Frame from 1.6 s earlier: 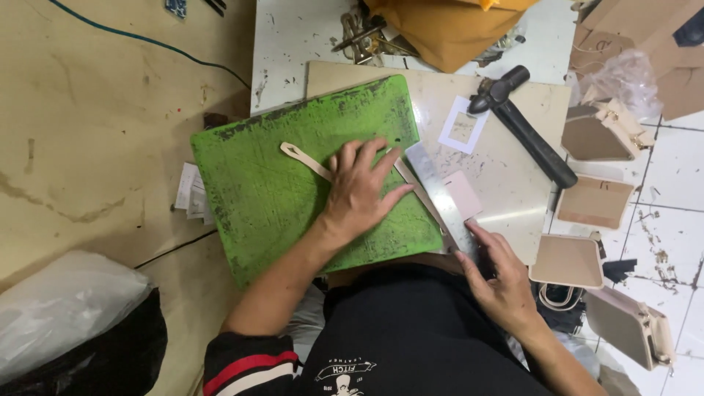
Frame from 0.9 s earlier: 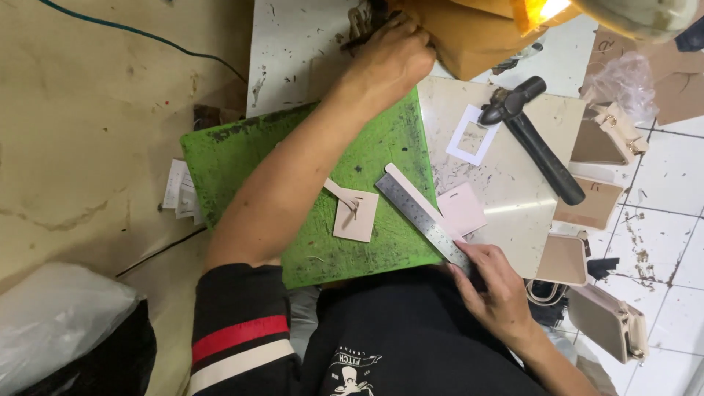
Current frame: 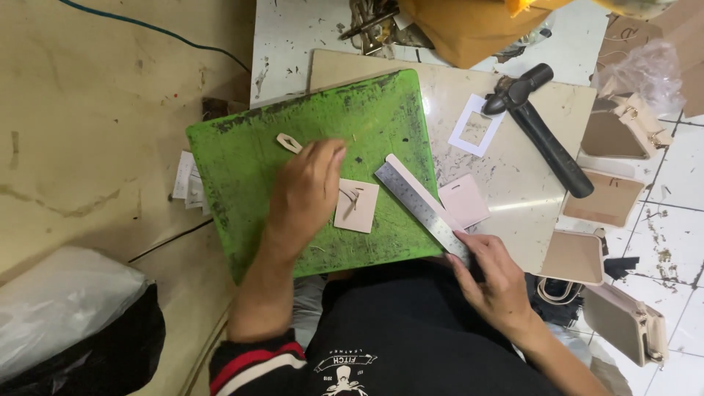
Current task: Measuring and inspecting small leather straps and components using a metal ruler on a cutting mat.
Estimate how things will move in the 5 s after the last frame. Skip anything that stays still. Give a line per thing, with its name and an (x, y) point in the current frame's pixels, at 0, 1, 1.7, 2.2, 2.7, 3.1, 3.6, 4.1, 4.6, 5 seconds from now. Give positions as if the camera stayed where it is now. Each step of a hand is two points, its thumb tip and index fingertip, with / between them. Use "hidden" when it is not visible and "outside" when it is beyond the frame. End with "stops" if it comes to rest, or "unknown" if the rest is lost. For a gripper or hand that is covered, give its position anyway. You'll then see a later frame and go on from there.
metal ruler: (428, 220) (414, 202) (427, 222) (428, 213) (428, 212) (427, 214) (430, 216) (429, 218) (427, 217) (424, 215)
left hand: (339, 155)/(343, 143) (406, 215)/(408, 207) (398, 212)/(404, 203) (410, 202)/(403, 183) (410, 198)/(399, 183) (408, 197)/(399, 182) (409, 197)/(400, 182) (406, 199)/(398, 183) stops
right hand: (450, 259)/(460, 232) (423, 205)/(414, 207) (448, 289)/(470, 247) (465, 271)/(475, 247) (463, 270)/(473, 245) (461, 270)/(470, 244) (458, 276)/(471, 240) (456, 160)/(449, 144) (455, 158)/(448, 150) (412, 158)/(404, 153)

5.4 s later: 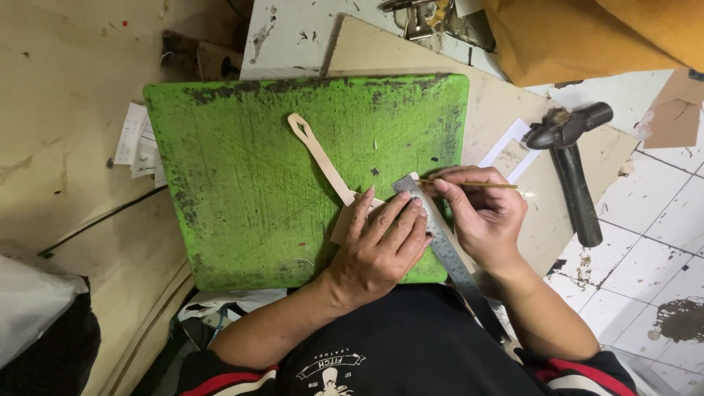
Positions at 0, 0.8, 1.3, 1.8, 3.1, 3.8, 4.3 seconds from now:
metal ruler: (450, 259) (451, 259) (449, 259) (449, 259) (455, 262) (461, 265) (461, 269)
thin brass-colored marking pen: (471, 184) (472, 187) (470, 191) (470, 192) (482, 316) (490, 260) (497, 207)
left hand: (428, 233)/(425, 214) (429, 234)/(425, 215) (430, 238)/(431, 219) (432, 239)/(431, 221) (445, 244)/(438, 220) stops
right hand: (431, 184)/(439, 180) (430, 185)/(438, 182) (432, 184)/(439, 183) (435, 184)/(440, 184) (465, 301)/(478, 280) (488, 297)/(494, 280) (460, 210)/(470, 205)

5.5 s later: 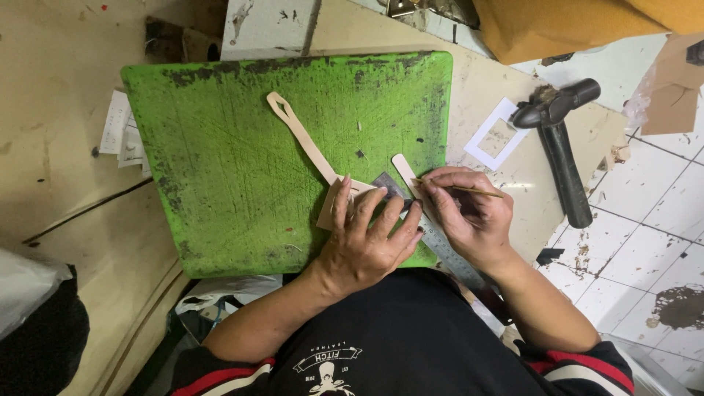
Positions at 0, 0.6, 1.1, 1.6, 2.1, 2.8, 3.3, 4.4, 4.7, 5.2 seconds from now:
metal ruler: (441, 249) (442, 248) (445, 251) (432, 262) (439, 245) (440, 241) stops
thin brass-colored marking pen: (464, 188) (462, 191) (464, 262) (466, 318) (477, 311) (474, 305) (473, 302) stops
left hand: (419, 228)/(418, 206) (419, 228)/(418, 207) (418, 229)/(418, 206) (421, 233)/(415, 212) (423, 217)/(410, 192) (424, 214)/(410, 186) stops
right hand: (432, 189)/(436, 182) (434, 190)/(434, 181) (485, 242)/(480, 239) (442, 297)/(453, 274) (451, 286)/(464, 259) (450, 278)/(461, 254) stops

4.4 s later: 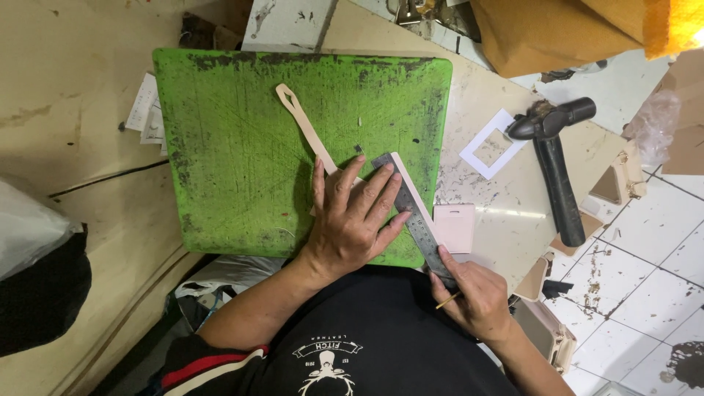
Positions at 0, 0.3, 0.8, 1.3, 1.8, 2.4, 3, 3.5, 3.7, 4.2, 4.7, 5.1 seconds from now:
thin brass-colored marking pen: (448, 299) (449, 299) (447, 300) (446, 300) (442, 249) (435, 170) hidden hidden hidden (421, 168) (420, 171) (422, 184)
right hand: (431, 275)/(442, 250) (431, 275)/(442, 250) (431, 275)/(441, 249) (429, 276)/(440, 251) (460, 201)/(447, 187) (423, 169)/(419, 160) (446, 232)/(442, 211) (447, 230)/(436, 219) (465, 197)/(444, 187) (424, 170)/(421, 162) (423, 175)/(417, 167) (431, 189)/(426, 182)

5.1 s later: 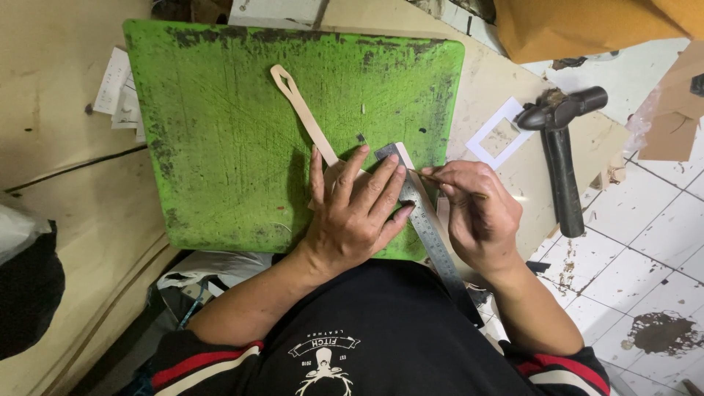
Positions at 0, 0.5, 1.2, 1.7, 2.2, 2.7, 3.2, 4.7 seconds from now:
metal ruler: (429, 233) (431, 235) (459, 205) (483, 197) (489, 194) (486, 210) (478, 216) (443, 229)
straight leather strip with rounded ends: (425, 195) (425, 195) (425, 195) (412, 181) (399, 197) (405, 188) (409, 123) (416, 137)
leather strap with slotted end: (310, 122) (310, 122) (310, 122) (326, 116) (322, 121) (345, 98) (360, 75) hidden
square leather tag with slit: hidden hidden (338, 178) (332, 205) (331, 195) (337, 207) stops
left hand: (411, 203)/(404, 170) (412, 204)/(403, 169) (410, 207)/(374, 177) (411, 190)/(421, 163) (388, 202)/(398, 193) (406, 187)/(408, 202) (405, 157)/(427, 151) (374, 119)/(411, 107)
right hand: (443, 183)/(438, 176) (465, 197)/(455, 179) (461, 263)/(482, 240) (477, 251)/(499, 222) (482, 249)/(506, 217) (477, 256)/(500, 225) (466, 258)/(496, 234) (447, 282)/(457, 264)

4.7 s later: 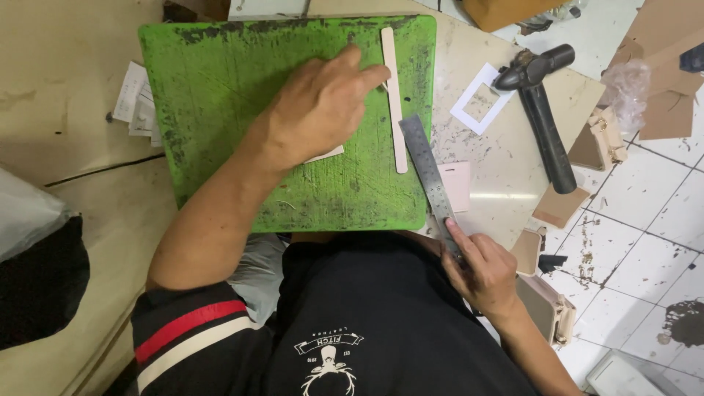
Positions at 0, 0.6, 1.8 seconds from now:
metal ruler: (435, 192) (462, 175) (456, 138)
leather strap with slotted end: hidden (316, 124) (304, 141)
left hand: (355, 86)/(388, 74) (404, 174)/(403, 128) (385, 199)/(381, 182)
right hand: (444, 246)/(451, 224) (451, 231)/(473, 207) (486, 145)/(488, 119)

